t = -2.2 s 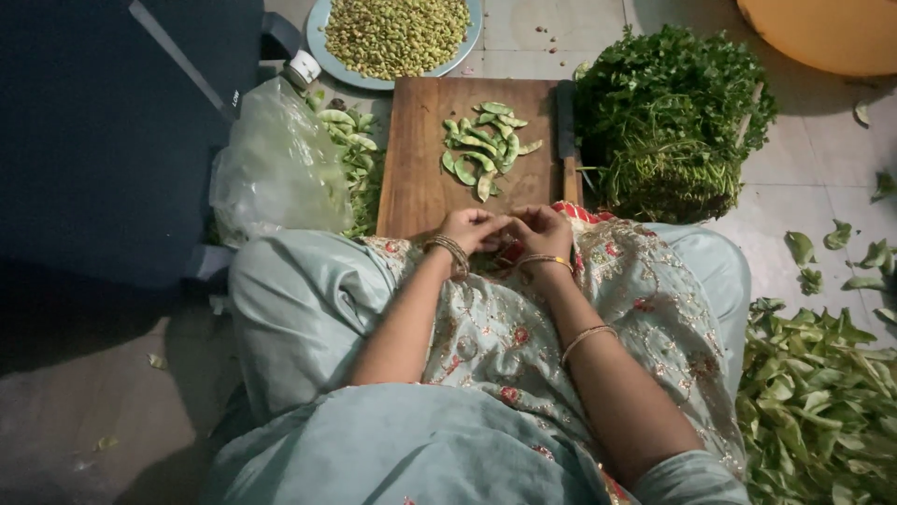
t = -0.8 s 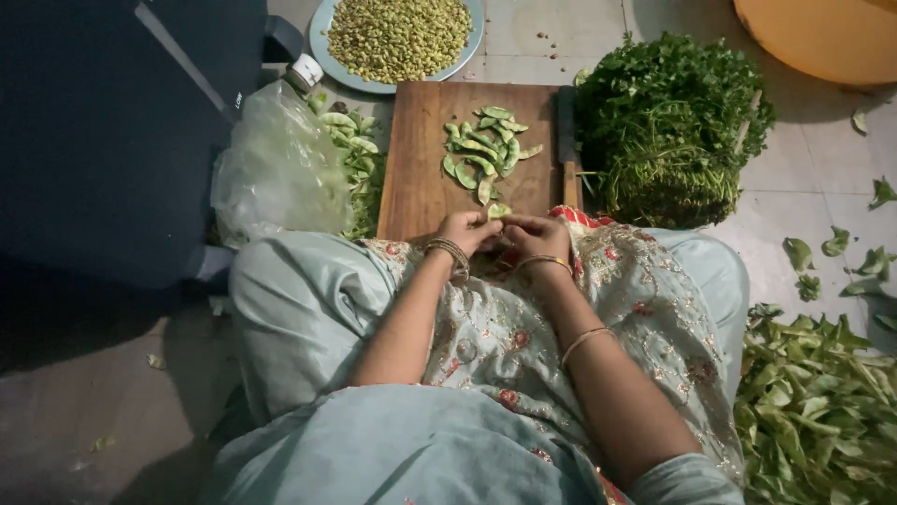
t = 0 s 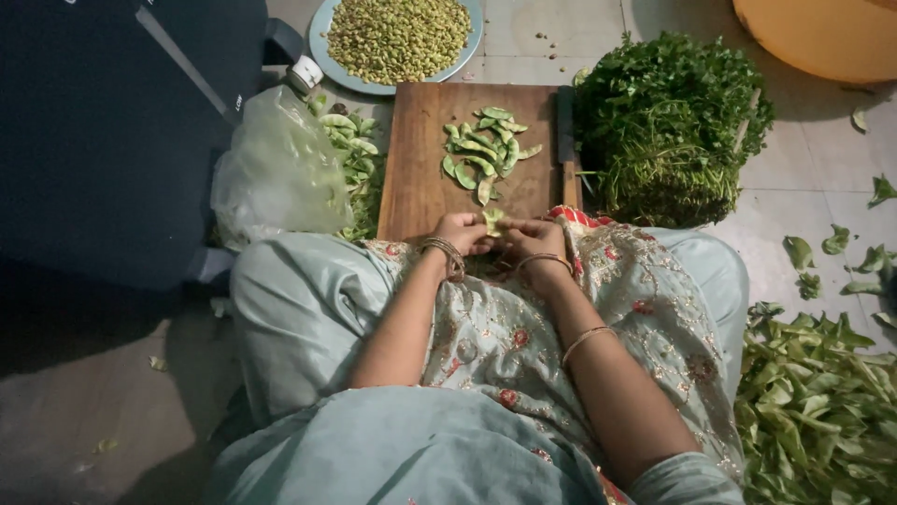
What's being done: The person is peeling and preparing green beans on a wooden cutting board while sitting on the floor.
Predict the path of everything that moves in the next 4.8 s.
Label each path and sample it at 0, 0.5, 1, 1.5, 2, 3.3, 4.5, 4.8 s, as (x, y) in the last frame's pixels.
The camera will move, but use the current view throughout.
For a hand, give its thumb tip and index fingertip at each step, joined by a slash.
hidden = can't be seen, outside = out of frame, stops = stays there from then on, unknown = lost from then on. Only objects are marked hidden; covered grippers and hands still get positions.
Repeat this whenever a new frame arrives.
pale flat bean pod: (485, 189) (485, 189) (485, 189) (485, 189) (494, 186) (500, 239) (501, 229) (505, 244)
left hand: (489, 227)/(493, 228) (490, 216)/(490, 217) (379, 174)/(392, 195) (477, 210)/(484, 217) (500, 192)/(491, 197) (496, 236)/(493, 236) (474, 215)/(485, 211) (406, 203)/(397, 194)
right hand: (508, 230)/(501, 224) (513, 228)/(503, 221) (523, 223)/(514, 218) (488, 249)/(485, 211) (510, 233)/(509, 221) (505, 240)/(507, 225) (518, 231)/(517, 223) (508, 250)/(502, 240)

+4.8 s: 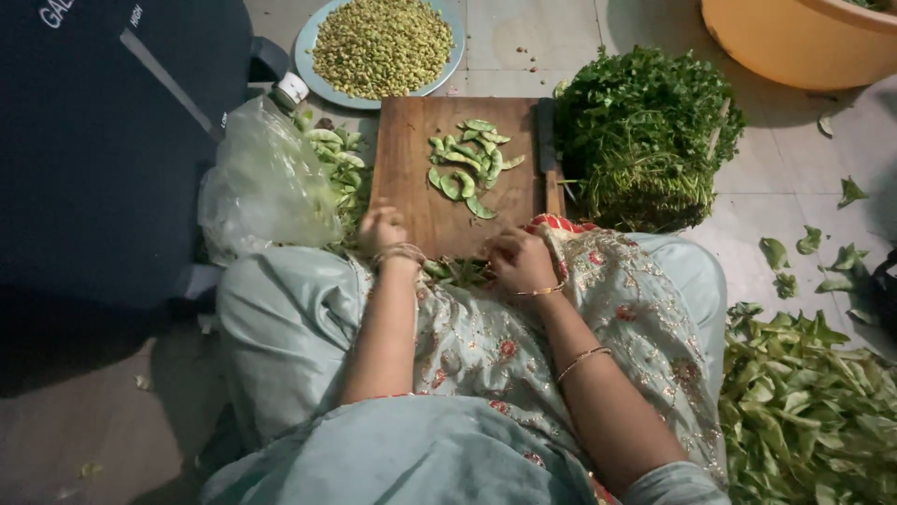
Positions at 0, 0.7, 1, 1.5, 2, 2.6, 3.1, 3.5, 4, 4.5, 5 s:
pale flat bean pod: (489, 248) (481, 233) (482, 232) (482, 232) (487, 224) (492, 232) (507, 220) (490, 231) (484, 252) hidden hidden
left hand: (392, 211)/(384, 202) (458, 215)/(467, 218) (471, 219)/(478, 223) (475, 219)/(480, 224) (473, 223)/(478, 226) (486, 227)/(481, 236) (463, 217)/(456, 219) (483, 225)/(482, 230) (410, 184)/(412, 192) (417, 215)/(409, 214) (413, 219)/(406, 219)
right hand: (494, 255)/(487, 245) (494, 238)/(492, 221) (497, 234)/(494, 218) (490, 233)/(492, 223) (508, 220)/(499, 222) (504, 223)/(501, 225) (519, 217)/(509, 218) (505, 225)/(498, 226) (494, 244)/(485, 235) (473, 272)/(463, 269) (465, 286)/(441, 271)

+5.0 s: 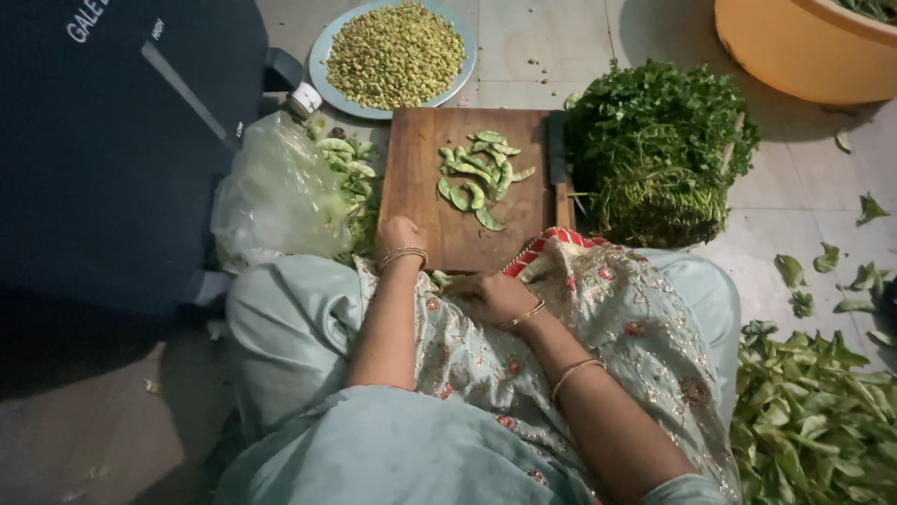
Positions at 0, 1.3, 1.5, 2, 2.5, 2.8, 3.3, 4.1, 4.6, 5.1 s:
flat green bean pod: (488, 220) (488, 220) (493, 248) (490, 282) (489, 288) (488, 296) (487, 294) (488, 303) (499, 290) (486, 296)
left hand: (423, 230)/(416, 231) (457, 205)/(457, 200) (483, 252)/(488, 233) (488, 264)/(481, 251) (472, 262)/(472, 254) (475, 262)/(477, 262) (475, 260)/(481, 267) (479, 270)/(483, 273) (465, 274)/(470, 270) (479, 263)/(484, 256)
right hand: (474, 299)/(450, 284) (461, 310)/(462, 299) (473, 329)/(475, 324) (505, 273)/(514, 250) (499, 264)/(498, 260) (495, 272)/(496, 259) (489, 273)/(492, 266) (490, 273)/(492, 267) (500, 266)/(504, 257) (489, 276)/(486, 266)

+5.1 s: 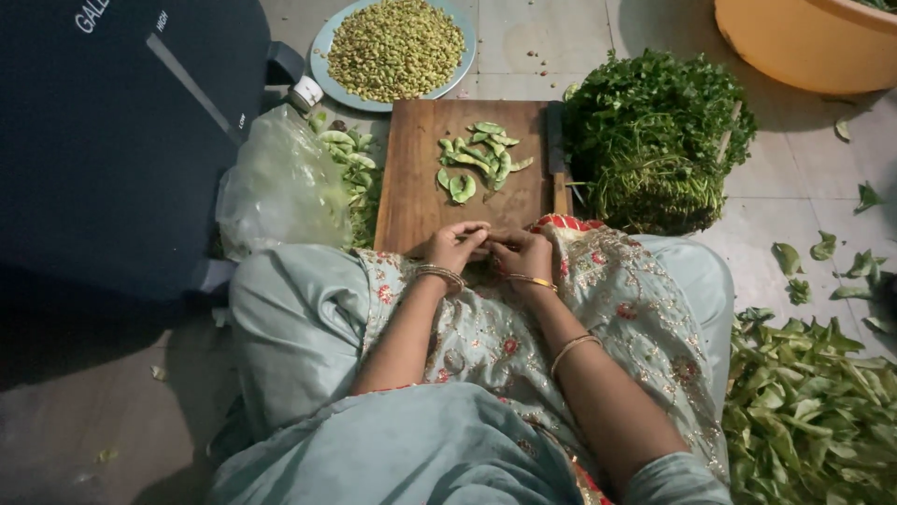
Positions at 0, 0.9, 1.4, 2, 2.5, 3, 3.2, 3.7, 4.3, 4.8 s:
left hand: (483, 232)/(488, 226) (486, 235)/(487, 234) (483, 237)/(487, 235) (487, 239)/(488, 235) (479, 231)/(483, 231) (481, 234)/(485, 233) (483, 234)/(487, 235) (477, 232)/(480, 233) (494, 249)/(489, 234) (489, 243)/(485, 230)
right hand: (493, 243)/(490, 233) (491, 246)/(497, 238) (489, 248)/(495, 233) (492, 244)/(494, 242) (500, 235)/(500, 236) (492, 239)/(497, 229) (492, 240)/(497, 234) (497, 243)/(495, 231) (502, 239)/(502, 231) (513, 230)/(505, 230)

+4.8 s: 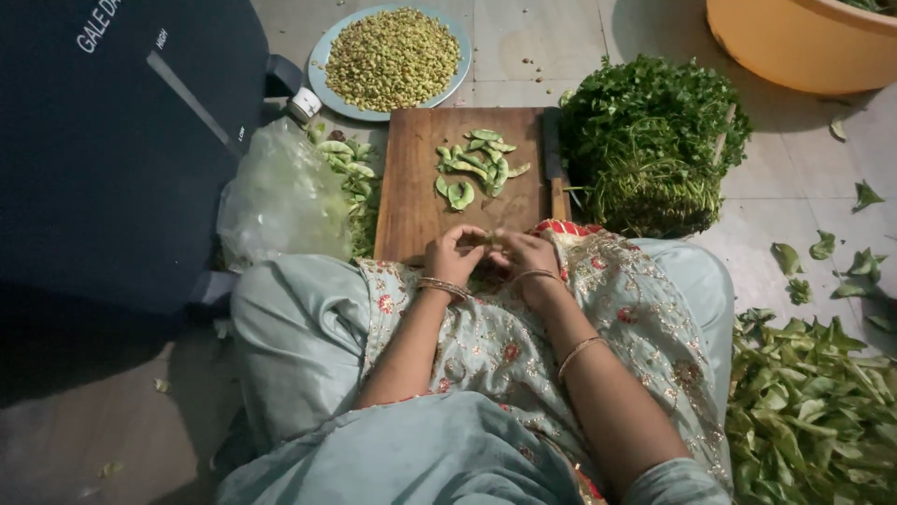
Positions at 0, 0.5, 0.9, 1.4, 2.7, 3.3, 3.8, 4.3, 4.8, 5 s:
curved green bean pod: (467, 194) (467, 194) (467, 194) (467, 194) (467, 194) (467, 194) (467, 194) (467, 194) (471, 197) (500, 220)
left hand: (486, 248)/(482, 235) (467, 230)/(468, 234) (466, 228)/(469, 232) (465, 229)/(466, 234) (472, 236)/(473, 239) (469, 232)/(472, 234) (392, 186)/(387, 178) (400, 208)/(397, 203) (476, 216)/(471, 203) (489, 225)/(489, 213)
right hand: (509, 235)/(501, 235) (500, 237)/(495, 237) (504, 239)/(494, 238) (516, 235)/(510, 231) (484, 258)/(493, 249) (488, 256)/(496, 250) (514, 236)/(510, 233) (554, 28)/(535, 51) (508, 232)/(505, 222) (510, 229)/(517, 212)

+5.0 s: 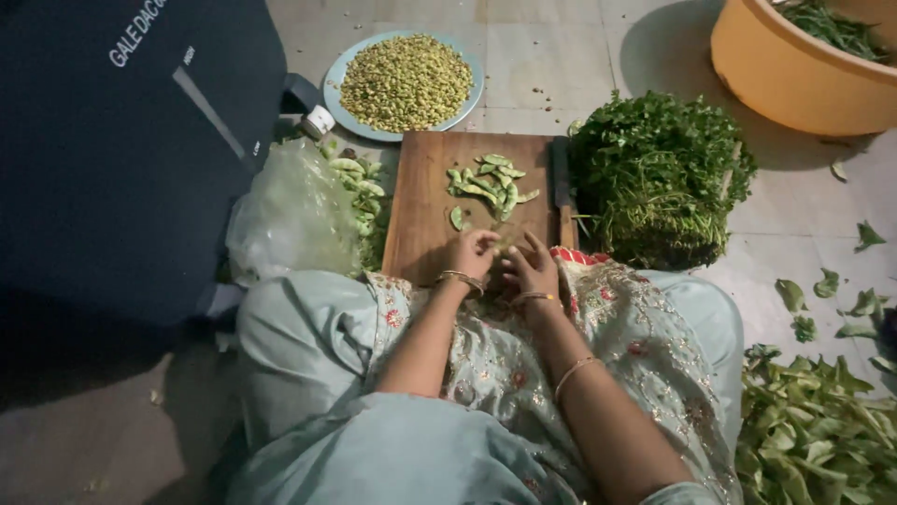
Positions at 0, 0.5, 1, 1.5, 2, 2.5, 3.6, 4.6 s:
left hand: (491, 247)/(492, 236) (490, 254)/(491, 255) (483, 249)/(486, 251) (425, 230)/(434, 236) (496, 255)/(498, 250) (492, 253)/(493, 248) (491, 259)/(485, 252) (481, 250)/(476, 240)
right hand: (512, 252)/(519, 236) (502, 253)/(502, 250) (506, 258)/(505, 250) (503, 261)/(509, 256) (500, 264)/(506, 259) (507, 258)/(498, 256) (499, 261)/(496, 250) (502, 254)/(496, 260)

